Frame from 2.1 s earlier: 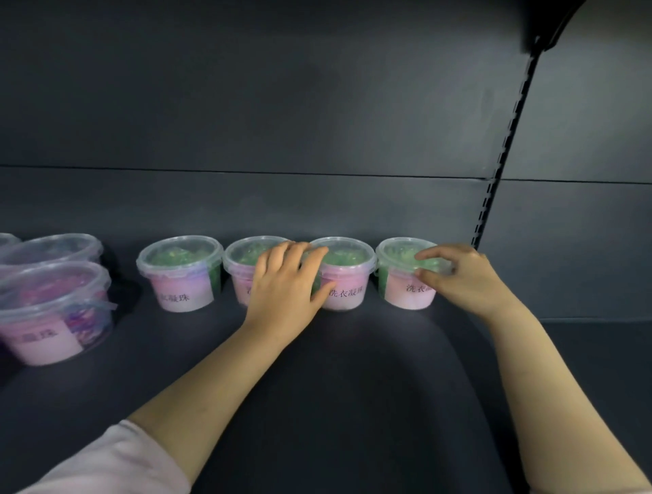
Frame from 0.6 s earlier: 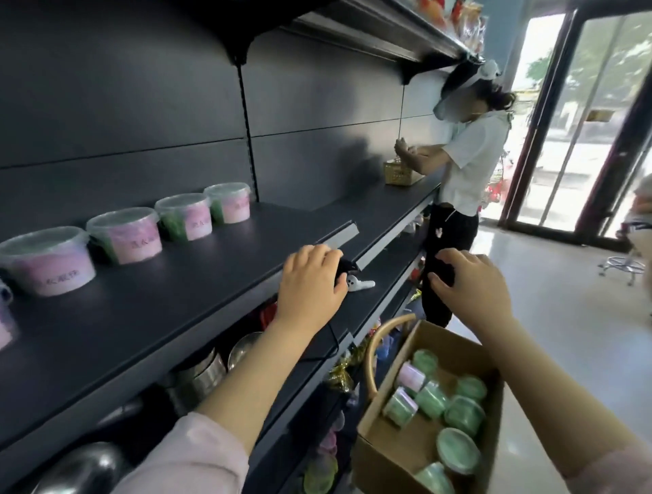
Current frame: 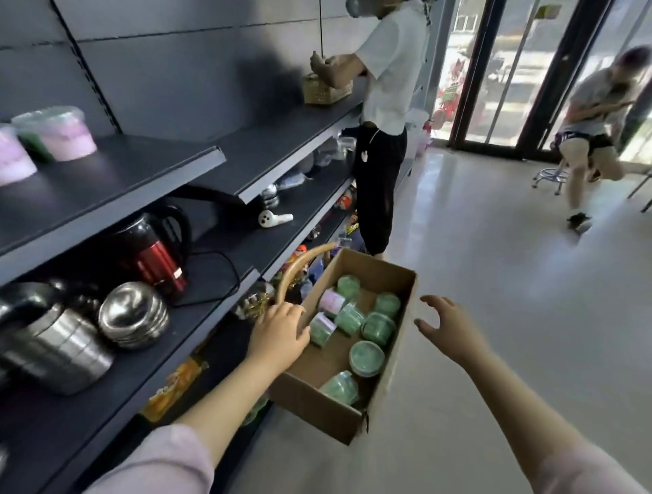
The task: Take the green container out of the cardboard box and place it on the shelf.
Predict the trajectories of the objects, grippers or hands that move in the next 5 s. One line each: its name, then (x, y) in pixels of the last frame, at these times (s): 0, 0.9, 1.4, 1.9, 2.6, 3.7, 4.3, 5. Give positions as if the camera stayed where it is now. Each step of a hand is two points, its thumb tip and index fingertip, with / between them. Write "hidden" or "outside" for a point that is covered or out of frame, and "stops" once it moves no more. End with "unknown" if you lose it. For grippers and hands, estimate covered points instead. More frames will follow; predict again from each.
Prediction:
green pod tub with pink label: (322, 329) (322, 329) (322, 329) (324, 338) (305, 329) outside outside outside
green pod tub with pink label: (350, 319) (350, 319) (350, 319) (346, 322) (335, 290) outside outside outside
left hand: (309, 324)/(303, 308) (317, 310)/(311, 304) (321, 320)/(310, 315) (318, 328)/(314, 326) (290, 317)/(290, 312) outside outside outside
right hand: (415, 320)/(421, 298) (358, 302)/(364, 293) (344, 309)/(345, 302) (346, 323)/(348, 315) (335, 293)/(342, 289) (4, 160)/(11, 160) outside outside

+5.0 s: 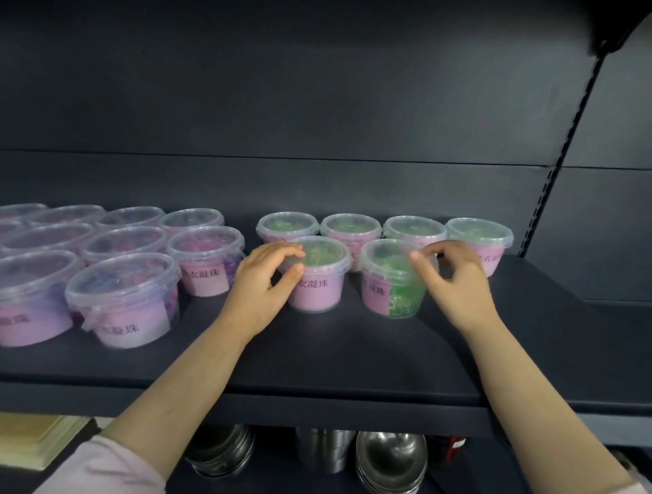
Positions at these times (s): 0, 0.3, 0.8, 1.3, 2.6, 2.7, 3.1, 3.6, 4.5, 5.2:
green pod tub with pink label: (394, 278) (395, 271) (390, 269) (388, 269) (383, 265) stops
left hand: (300, 265)/(304, 254) (297, 263)/(308, 248) (300, 268)/(302, 247) (306, 273)/(303, 253) (370, 394)/(382, 354) (421, 469)/(440, 425) outside outside outside outside
right hand: (413, 254)/(417, 257) (421, 256)/(410, 250) (406, 269)/(403, 254) (397, 274)/(401, 259) outside outside unknown

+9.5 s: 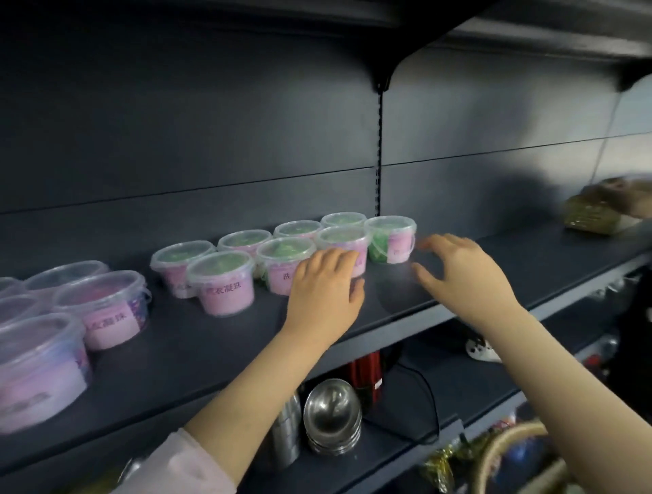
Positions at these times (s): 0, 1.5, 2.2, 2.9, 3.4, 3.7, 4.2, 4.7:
green pod tub with pink label: outside outside outside outside outside (618, 460) (301, 319) (168, 346)
green pod tub with pink label: outside outside outside outside outside outside (412, 290) (273, 312)
left hand: (357, 280)/(351, 257) outside outside outside outside (577, 436)/(582, 429) (277, 305)/(277, 274) (184, 351)/(188, 322)
right hand: (415, 266)/(418, 248) outside outside outside outside outside (423, 265)/(423, 250) (262, 307)/(263, 291)

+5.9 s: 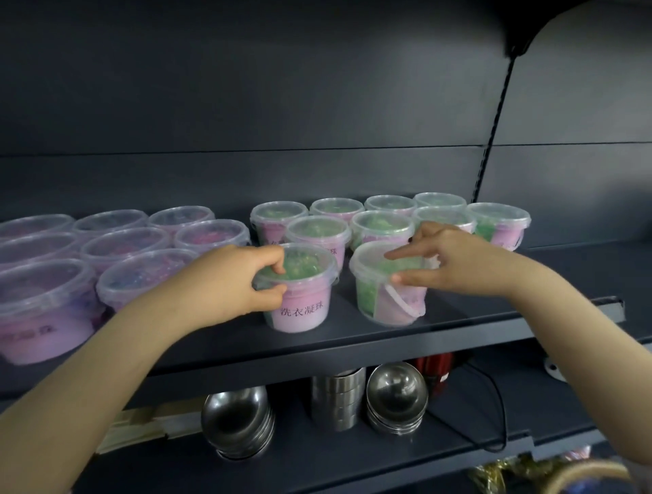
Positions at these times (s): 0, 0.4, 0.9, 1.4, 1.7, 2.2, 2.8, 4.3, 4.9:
green pod tub with pink label: (298, 287) (298, 287) (296, 281) (294, 286) (284, 279) stops
green pod tub with pink label: (391, 283) (378, 283) (369, 273) stops
left hand: (285, 294)/(277, 282) (290, 295)/(270, 279) (298, 286)/(274, 270) (319, 273)/(298, 243) (454, 245)/(446, 221) outside outside outside outside
right hand: (392, 277)/(380, 254) (376, 284)/(370, 257) (380, 273)/(364, 251) (402, 254)/(394, 231) (600, 266)/(604, 243) outside outside outside outside

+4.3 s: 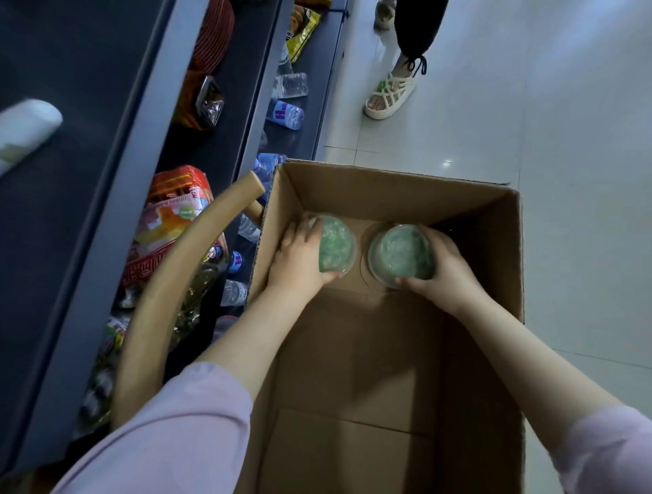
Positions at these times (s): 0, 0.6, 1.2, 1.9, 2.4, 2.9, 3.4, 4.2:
green pod tub with pink label: (329, 245) (326, 298) hidden hidden hidden hidden hidden hidden
green pod tub with pink label: (401, 256) (420, 286) hidden hidden hidden hidden hidden hidden
left hand: (341, 272)/(319, 215) (351, 317)/(289, 293) unknown
right hand: (398, 278)/(421, 223) (400, 316)/(456, 263) unknown

